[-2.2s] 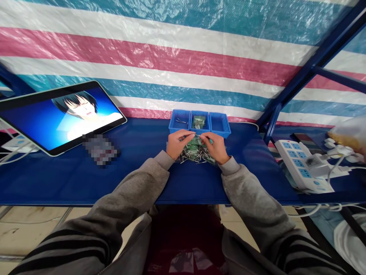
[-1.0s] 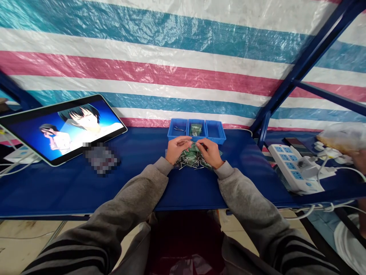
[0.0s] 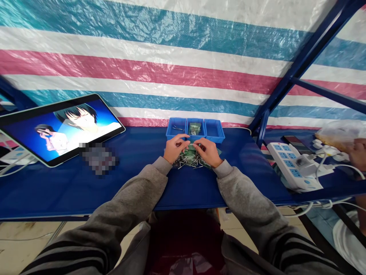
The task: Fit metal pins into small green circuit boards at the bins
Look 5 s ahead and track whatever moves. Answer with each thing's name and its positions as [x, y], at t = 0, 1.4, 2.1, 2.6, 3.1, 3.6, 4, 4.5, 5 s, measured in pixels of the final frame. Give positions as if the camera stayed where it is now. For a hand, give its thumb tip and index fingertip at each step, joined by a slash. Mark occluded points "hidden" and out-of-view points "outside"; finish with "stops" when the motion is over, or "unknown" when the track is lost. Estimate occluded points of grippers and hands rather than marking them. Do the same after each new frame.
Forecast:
small metal pin: [191, 143] [190, 140] [192, 142] [190, 141] [191, 142] [190, 142] [175, 123] hidden hidden
small clear plastic bag: hidden hidden hidden hidden hidden hidden [168, 153] [168, 153] [177, 153]
left hand: [190, 141]/[190, 138] [189, 139]/[190, 141] [193, 144]/[191, 140] [188, 138]/[185, 142] [191, 142]/[191, 137] [191, 143]/[190, 141] [175, 117]/[173, 112] [175, 168]/[174, 165] [178, 157]/[176, 160]

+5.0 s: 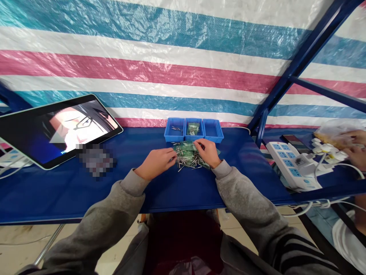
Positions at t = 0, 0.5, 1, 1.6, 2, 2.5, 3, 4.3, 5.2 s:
small clear plastic bag: [175, 154] [191, 141] [192, 144] [192, 144] [192, 143] [192, 141] [193, 143] [202, 138] [211, 133]
small metal pin: hidden hidden hidden hidden hidden hidden [191, 143] [184, 124] hidden
left hand: [176, 158]/[175, 161] [190, 139]/[189, 140] [192, 144]/[191, 135] [193, 145]/[190, 146] [193, 145]/[191, 144] [191, 143]/[191, 146] [193, 145]/[192, 145] [182, 126]/[184, 128] [165, 153]/[164, 151]
right hand: [194, 142]/[193, 146] [193, 142]/[195, 146] [195, 145]/[190, 142] [194, 143]/[193, 144] [192, 144]/[193, 148] [194, 143]/[194, 145] [193, 143]/[193, 146] [198, 139]/[196, 135] [211, 130]/[209, 130]

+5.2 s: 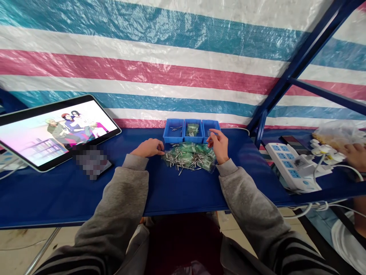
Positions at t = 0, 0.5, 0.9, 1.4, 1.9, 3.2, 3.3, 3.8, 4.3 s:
small clear plastic bag: [164, 155] [173, 140] [193, 142] [193, 142] [194, 144] [194, 144] [193, 144] [194, 144] [211, 136]
small metal pin: hidden hidden hidden hidden hidden hidden hidden [189, 142] [179, 136]
left hand: [164, 154]/[163, 152] [172, 138]/[170, 139] [191, 144]/[189, 144] [194, 146]/[192, 142] [195, 145]/[194, 145] [193, 145]/[193, 143] [194, 148]/[194, 145] [190, 142]/[190, 144] [181, 137]/[182, 142]
right hand: [211, 131]/[209, 131] [201, 138]/[198, 138] [197, 143]/[197, 146] [199, 142]/[195, 138] [196, 143]/[196, 147] [195, 148]/[197, 153] [196, 147]/[195, 149] [194, 146]/[194, 149] [212, 131]/[212, 130]

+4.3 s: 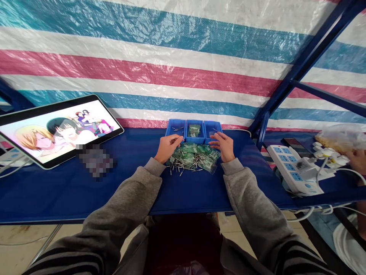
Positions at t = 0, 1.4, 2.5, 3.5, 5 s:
small green board packet: hidden hidden [208, 151] [194, 146] [192, 146]
left hand: [183, 137]/[184, 142] [191, 169]/[190, 150] [190, 161]/[190, 148] [192, 144]/[187, 153] [191, 144]/[192, 138]
right hand: [214, 132]/[214, 131] [195, 167]/[196, 150] [207, 148]/[204, 150] [197, 146]/[192, 145] [192, 152]/[188, 144]

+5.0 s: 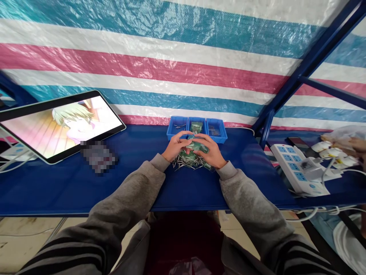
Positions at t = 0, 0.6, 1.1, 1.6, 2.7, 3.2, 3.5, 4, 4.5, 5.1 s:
small green board packet: [194, 144] [195, 141] [194, 140] [196, 141] [197, 128] stops
small metal pin: hidden hidden hidden [191, 140] [180, 128] hidden hidden hidden hidden hidden
left hand: [193, 141]/[194, 135] [193, 139]/[192, 137] [195, 144]/[194, 137] [194, 141]/[193, 136] [179, 130]/[179, 132] [191, 151]/[190, 146] [190, 147]/[190, 145] [191, 146]/[191, 145] [194, 143]/[193, 145] [195, 144]/[193, 145]
right hand: [194, 150]/[191, 142] [199, 145]/[195, 141] [203, 141]/[197, 141] [203, 141]/[198, 134] [207, 134]/[207, 133] [203, 143]/[202, 142] [200, 149]/[203, 147] [206, 141]/[205, 143] [201, 141]/[202, 142] [198, 143]/[198, 144]

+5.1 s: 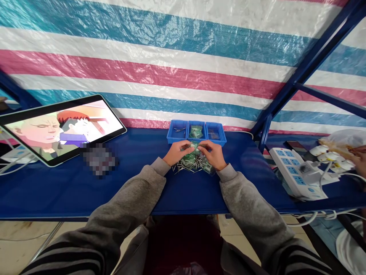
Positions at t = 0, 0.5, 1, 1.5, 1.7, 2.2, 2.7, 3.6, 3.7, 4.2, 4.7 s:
small green board packet: [195, 146] [196, 145] [194, 145] [195, 144] [193, 146] [194, 145] [195, 144] [194, 145] [196, 146] [195, 146] [202, 135]
small metal pin: hidden hidden hidden hidden hidden hidden hidden hidden hidden [189, 142] [181, 135]
left hand: [195, 147]/[193, 148] [194, 144]/[195, 145] [192, 143]/[191, 139] [192, 144]/[189, 138] [191, 141]/[192, 146] [192, 144]/[191, 142] [192, 143]/[189, 140] [190, 139]/[192, 146] [194, 144]/[193, 144] [190, 139]/[190, 148] [182, 133]/[183, 142]
right hand: [197, 146]/[197, 147] [199, 145]/[198, 147] [198, 147]/[196, 140] [201, 146]/[197, 138] [198, 147]/[196, 147] [199, 148]/[195, 141] [202, 145]/[198, 137] [198, 146]/[198, 148] [199, 145]/[198, 148] [200, 144]/[199, 145] [205, 138]/[204, 138]

